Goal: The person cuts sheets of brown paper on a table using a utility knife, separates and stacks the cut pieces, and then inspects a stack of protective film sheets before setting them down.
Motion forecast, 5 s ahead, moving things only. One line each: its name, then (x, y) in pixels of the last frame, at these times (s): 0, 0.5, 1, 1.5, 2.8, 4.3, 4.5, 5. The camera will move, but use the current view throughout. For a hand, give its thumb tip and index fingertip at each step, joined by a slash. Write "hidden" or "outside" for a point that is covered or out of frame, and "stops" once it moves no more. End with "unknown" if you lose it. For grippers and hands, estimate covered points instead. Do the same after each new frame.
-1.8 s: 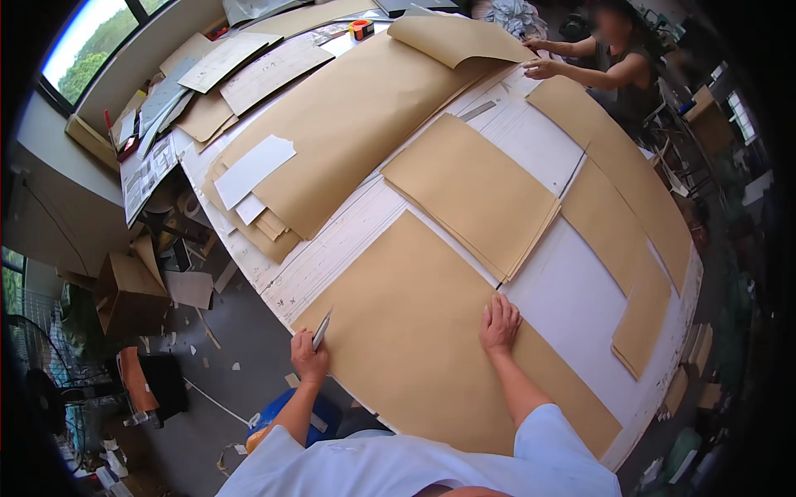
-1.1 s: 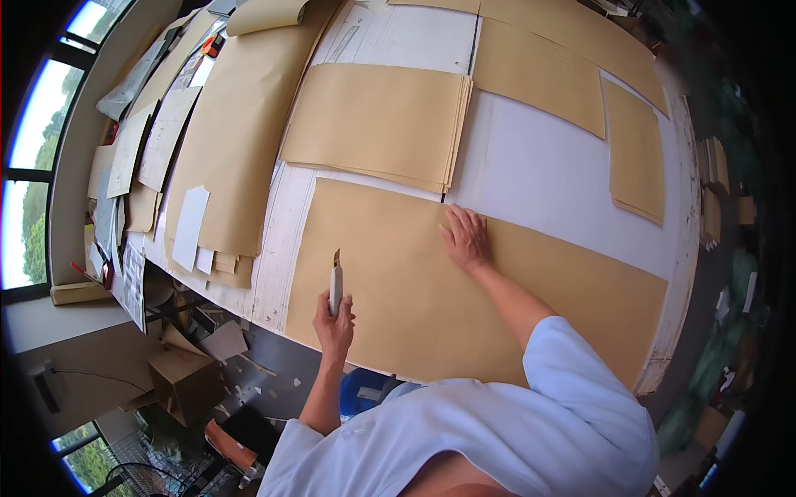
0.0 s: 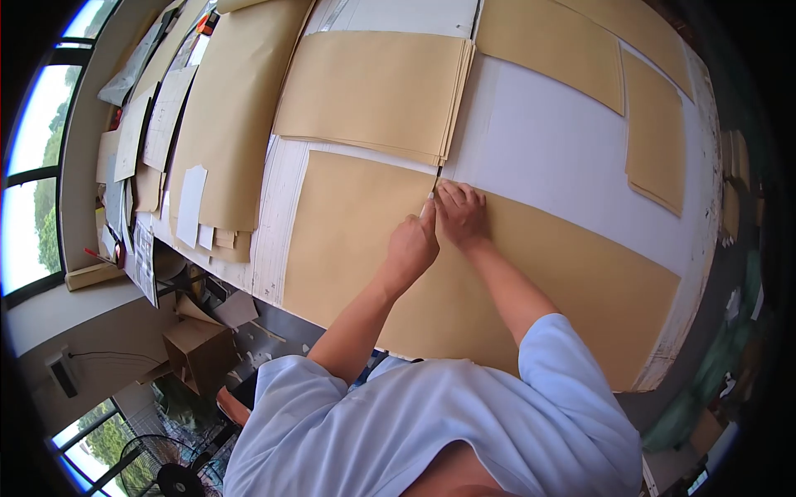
white utility knife: (430, 200) (420, 222) (401, 280) (402, 278) (307, 321) (252, 198) (294, 247) (305, 261)
rectangular brown paper piece: hidden hidden hidden hidden (336, 260) (377, 100) (381, 87) (376, 83)
left hand: (425, 226)/(426, 199) (415, 249)/(417, 216) (400, 305)/(398, 275) (398, 300)/(402, 278) (322, 325)/(320, 327) (261, 209)/(258, 215) (301, 262)/(298, 265) (314, 277)/(309, 281)
right hand: (441, 202)/(440, 186) (442, 203)/(433, 185) (446, 202)/(432, 183) (434, 200)/(431, 180) (401, 189)/(409, 163) (469, 121)/(469, 127) (467, 123)/(464, 127) (493, 126)/(496, 129)

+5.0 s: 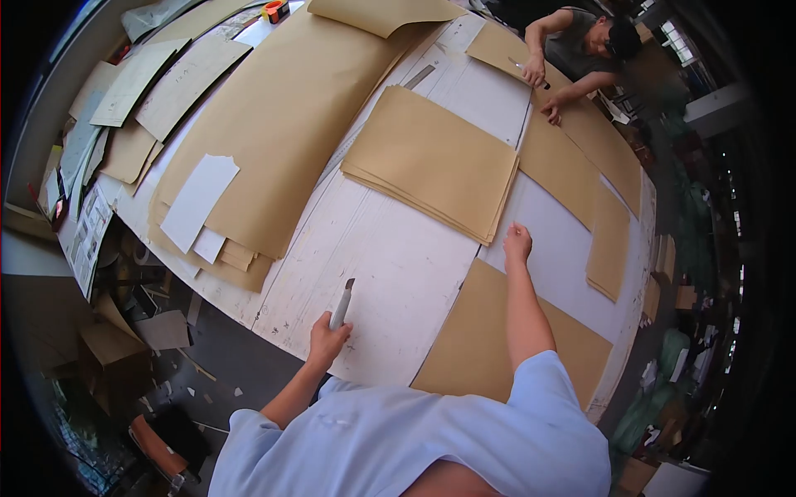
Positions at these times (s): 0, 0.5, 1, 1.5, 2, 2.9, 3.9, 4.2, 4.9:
white utility knife: (342, 306) (375, 359) (397, 403) (403, 392) (424, 377) (370, 375) (352, 370) stops
large brown paper sheet: (504, 342) (504, 342) (504, 342) (512, 338) (519, 347) (486, 332) (450, 312) stops
left hand: (351, 324)/(343, 327) (385, 379)/(381, 375) (414, 412)/(412, 405) (424, 397)/(417, 394) (427, 396)/(421, 394) (376, 394)/(371, 394) (343, 378)/(341, 367) stops
right hand: (513, 226)/(513, 227) (482, 373)/(490, 364) (478, 378)/(486, 365) (477, 380)/(485, 364) (476, 378)/(485, 365) (519, 410)/(515, 404) (479, 400)/(471, 401) stops

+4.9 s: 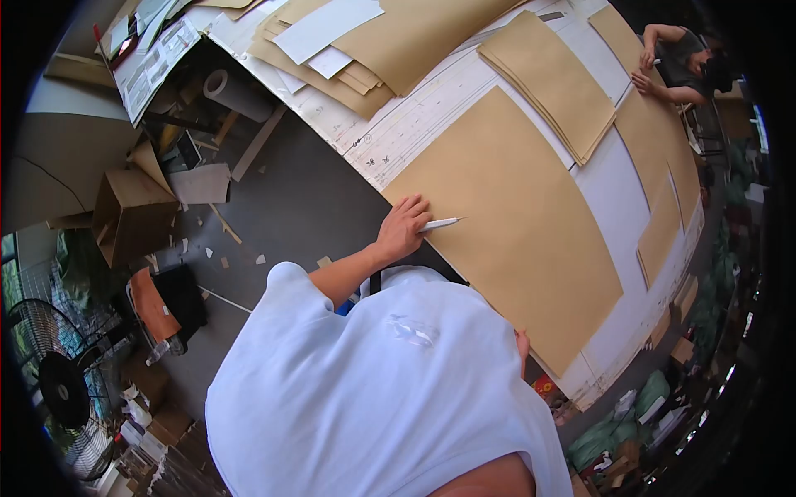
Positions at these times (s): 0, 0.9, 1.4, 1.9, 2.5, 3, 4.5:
white utility knife: (439, 224) (437, 222) (438, 220) (480, 213) (573, 181) (571, 180) (491, 278)
large brown paper sheet: (516, 227) (519, 226) (528, 233) (567, 255) stops
left hand: (426, 229)/(430, 218) (427, 228)/(431, 217) (427, 229)/(433, 216) (478, 229)/(471, 221) (566, 188)/(573, 176) (567, 189)/(571, 176) (484, 297)/(490, 270)
right hand: (521, 325)/(513, 323) (519, 324)/(513, 320) (524, 327)/(511, 331) (568, 209)/(571, 210) (563, 197)/(569, 187) (565, 192)/(569, 182) (565, 180)/(561, 169)

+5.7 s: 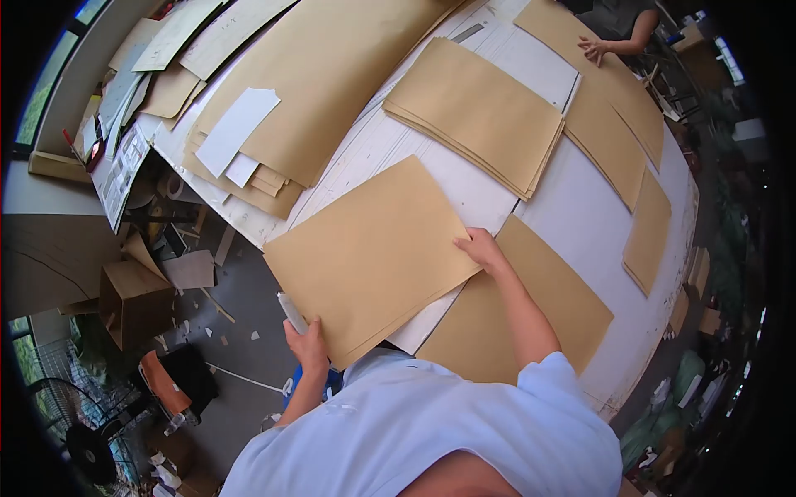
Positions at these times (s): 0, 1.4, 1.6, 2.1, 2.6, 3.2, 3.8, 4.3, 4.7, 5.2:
white utility knife: (292, 314) (407, 241) (409, 278) (409, 349) (410, 355) (405, 353) (428, 341) (401, 342) (337, 298) (308, 261)
large brown paper sheet: (516, 304) (516, 304) (516, 304) (516, 304) (516, 304) (516, 304) (538, 347) (515, 331) (476, 290) (455, 267)
rectangular brown paper piece: (371, 257) (479, 114) stops
left hand: (315, 317)/(304, 317) (412, 264)/(405, 264) (413, 300)/(408, 295) (424, 363)/(418, 354) (426, 369)/(423, 364) (425, 362)/(421, 355) (438, 358)/(434, 356) (417, 360)/(414, 356) (354, 315)/(351, 313) (323, 279)/(321, 277)
right hand: (453, 240)/(455, 237) (540, 287)/(546, 286) (514, 341)/(525, 336) (498, 350)/(519, 338) (497, 350)/(519, 337) (497, 351)/(518, 335) (489, 384)/(482, 385) (527, 394)/(515, 387) (522, 382)/(519, 377) (498, 369)/(495, 367)

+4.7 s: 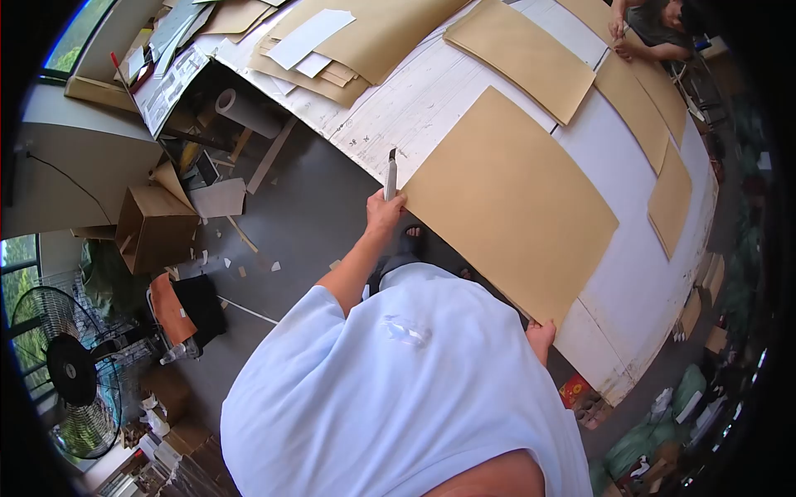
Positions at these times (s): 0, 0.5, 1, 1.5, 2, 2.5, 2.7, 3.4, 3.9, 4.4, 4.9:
white utility knife: (391, 176) (365, 144) (361, 144) (400, 174) (397, 171) (397, 174) (394, 174) (505, 148) (553, 137) (557, 133) (550, 141)
large brown paper sheet: (516, 205) (500, 183) (497, 180) (497, 185) (498, 180) (492, 178) (495, 187) stops
left hand: (405, 195)/(401, 195) (377, 161)/(375, 162) (370, 163)/(366, 162) (392, 185)/(388, 179) (388, 181)/(386, 177) (390, 181)/(390, 174) (393, 182)/(391, 174) (510, 161)/(498, 151) (547, 146)/(554, 133) (552, 146)/(555, 131) (542, 154)/(545, 141)
right hand: (554, 317)/(550, 312) (533, 294)/(529, 293) (532, 294)/(529, 293) (532, 298)/(527, 296) (530, 296)/(524, 295) (556, 295)/(563, 303) (557, 235)/(564, 234) (544, 172)/(555, 161) (545, 170)/(554, 161) (548, 150)/(552, 141) (546, 151)/(547, 135)

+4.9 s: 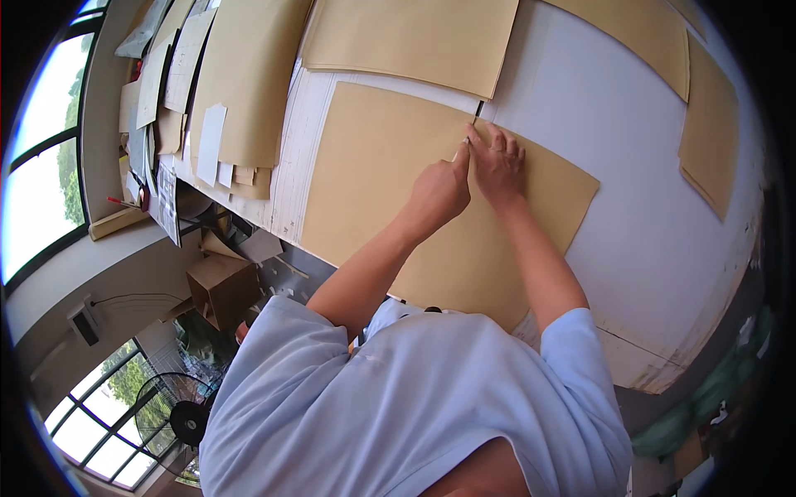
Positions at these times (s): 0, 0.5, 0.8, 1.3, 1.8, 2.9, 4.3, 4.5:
white utility knife: (464, 147) (422, 249) (399, 302) (312, 286) (296, 234) (170, 19) (367, 246) (379, 278)
rectangular brown paper piece: hidden hidden (382, 189) (382, 189) (377, 187) (322, 49) (403, 23) (403, 23)
left hand: (453, 178)/(458, 148) (410, 282)/(419, 247) (390, 332)/(395, 300) (329, 295)/(322, 299) (311, 243)/(306, 242) (179, 36)/(173, 34) (372, 271)/(372, 259) (388, 301)/(388, 289)
right hand: (477, 150)/(470, 128) (482, 148)/(470, 124) (481, 146)/(467, 124) (480, 145)/(471, 120) (446, 233)/(459, 212) (454, 78)/(448, 71) (481, 289)/(496, 271) (480, 294)/(493, 274)

